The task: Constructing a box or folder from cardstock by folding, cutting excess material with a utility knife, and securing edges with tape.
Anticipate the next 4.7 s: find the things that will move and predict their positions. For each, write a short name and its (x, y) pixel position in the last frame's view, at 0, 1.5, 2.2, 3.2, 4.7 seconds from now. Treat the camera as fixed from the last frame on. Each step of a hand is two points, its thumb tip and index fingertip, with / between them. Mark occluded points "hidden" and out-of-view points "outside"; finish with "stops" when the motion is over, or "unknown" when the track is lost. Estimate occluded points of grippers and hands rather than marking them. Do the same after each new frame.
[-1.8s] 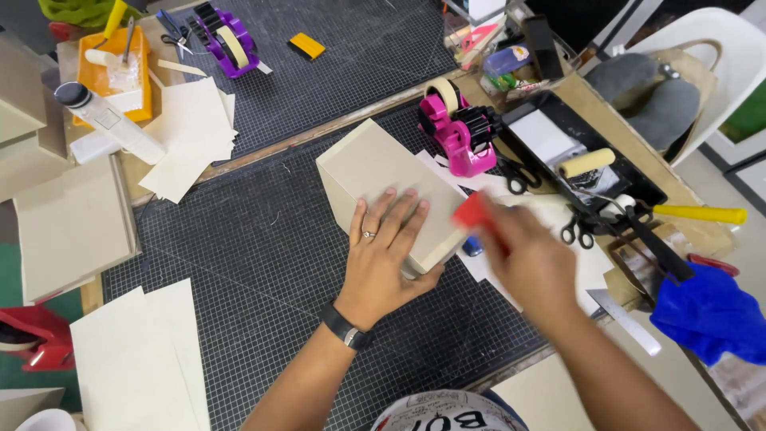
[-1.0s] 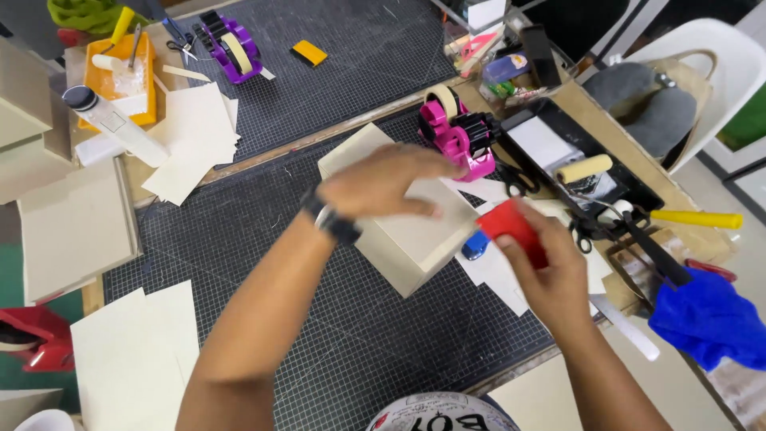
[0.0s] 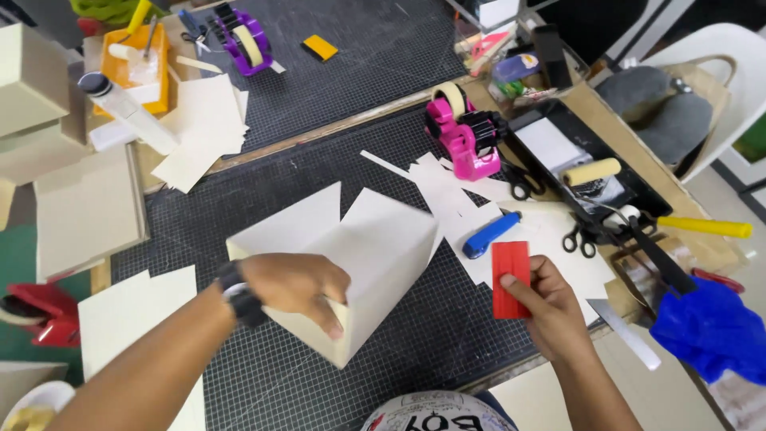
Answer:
beige cardstock box: (339, 266) (405, 213) (407, 219) (410, 211) (386, 218)
red plastic scraper: (511, 279) (442, 285) (522, 258) (515, 245) (554, 271)
left hand: (342, 337)/(334, 311) (448, 300)/(461, 288) (450, 299)/(456, 287) (450, 301)/(454, 304) (346, 246)/(313, 239)
right hand: (509, 280)/(512, 270) (452, 301)/(454, 261) (520, 265)/(530, 233) (515, 267)/(520, 235) (444, 287)/(467, 187)

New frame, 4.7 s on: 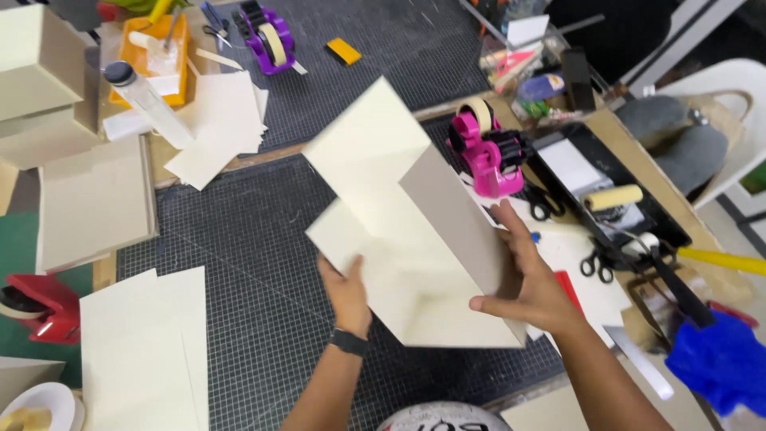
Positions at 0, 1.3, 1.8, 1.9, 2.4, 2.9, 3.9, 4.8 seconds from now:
beige cardstock box: (409, 233) (439, 250) (435, 257) (440, 257) (456, 245) (452, 243) (435, 251) (433, 252)
long thin glue brush: hidden (671, 261) (634, 202) (623, 195) (605, 190) (609, 179) (607, 205) (603, 218)
left hand: (364, 258)/(330, 248) (405, 255)/(450, 198) (412, 249)/(436, 194) (421, 247)/(435, 191) (457, 226)/(450, 179) (475, 210)/(458, 170) (467, 198)/(451, 161) (467, 199)/(451, 162)
right hand: (470, 310)/(500, 210) (672, 275)/(680, 259) (634, 200)/(628, 207) (613, 191)/(611, 198) (598, 182)/(606, 191) (595, 175)/(596, 188) (572, 196)/(558, 202) (575, 210)/(560, 220)

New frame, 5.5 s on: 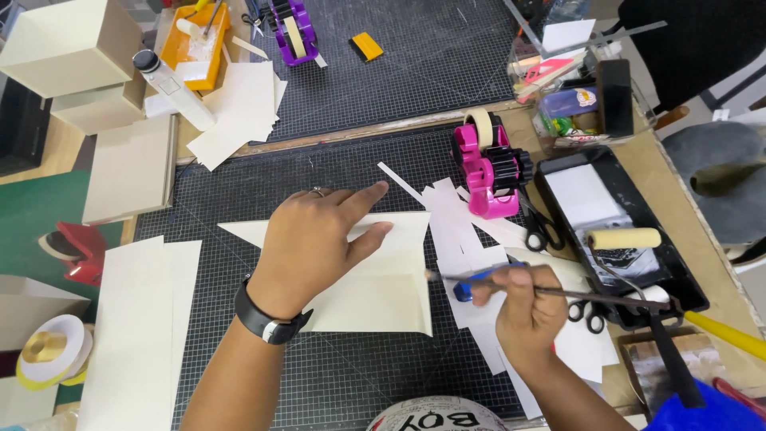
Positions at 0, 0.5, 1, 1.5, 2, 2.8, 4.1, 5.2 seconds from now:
long thin glue brush: (553, 292) (563, 324) (574, 347) (567, 360) (563, 372) (560, 379) (548, 317) (597, 367)
right hand: (518, 275)/(503, 282) (528, 308)/(510, 317) (536, 329)/(515, 331) (537, 345)/(516, 337) (538, 360)/(514, 350) (523, 362)/(509, 350) (515, 301)/(501, 296) (576, 341)/(550, 341)

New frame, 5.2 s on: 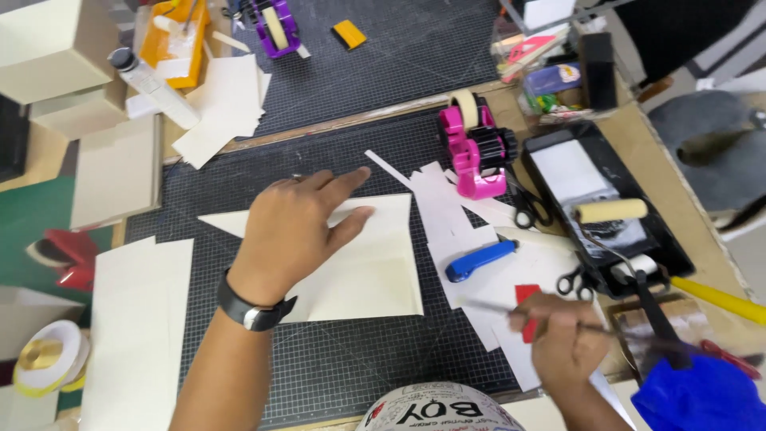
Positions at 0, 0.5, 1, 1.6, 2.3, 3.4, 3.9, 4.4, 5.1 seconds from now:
beige cardstock box: (333, 259) (342, 259) (337, 263) (329, 270) (320, 275) (320, 272) stops
long thin glue brush: (580, 327) (648, 280) (650, 293) (627, 304) stops
left hand: (368, 212)/(363, 172) (349, 210)/(361, 174) (343, 204)/(354, 176) (382, 267)/(388, 238) (387, 234)/(405, 232) (400, 323)/(391, 287) (364, 289)/(394, 224) (361, 301)/(395, 237) (362, 304)/(401, 241)
right hand: (561, 305)/(536, 307) (633, 258)/(621, 263) (615, 278)/(618, 294) (406, 327)/(408, 209) (404, 330)/(410, 220) (404, 323)/(410, 220) (395, 327)/(418, 221) (395, 326)/(415, 229) (395, 328)/(415, 232)

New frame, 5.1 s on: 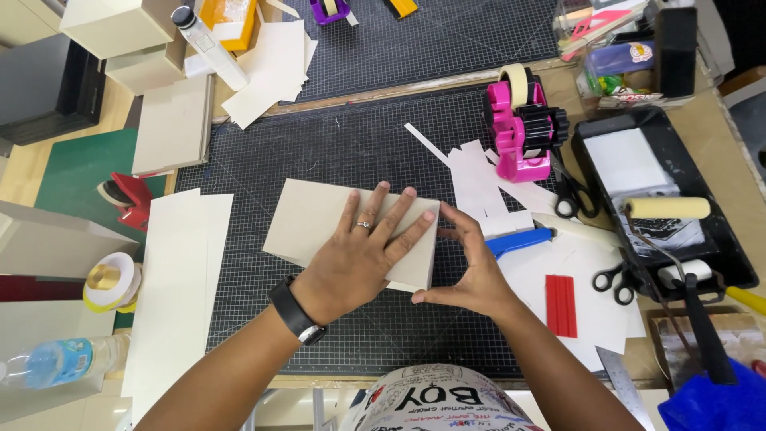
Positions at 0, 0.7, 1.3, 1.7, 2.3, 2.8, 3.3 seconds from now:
left hand: (385, 274)/(430, 217) (423, 303)/(434, 227) (428, 301)/(432, 234) (429, 296)/(428, 265) (430, 299)/(426, 269) (429, 300)/(425, 269) (419, 288)/(425, 268)
right hand: (415, 300)/(446, 209) (418, 299)/(447, 209) (417, 298)/(447, 208) (418, 298)/(447, 209) (414, 303)/(443, 212) (415, 304)/(444, 211) (417, 302)/(438, 226)

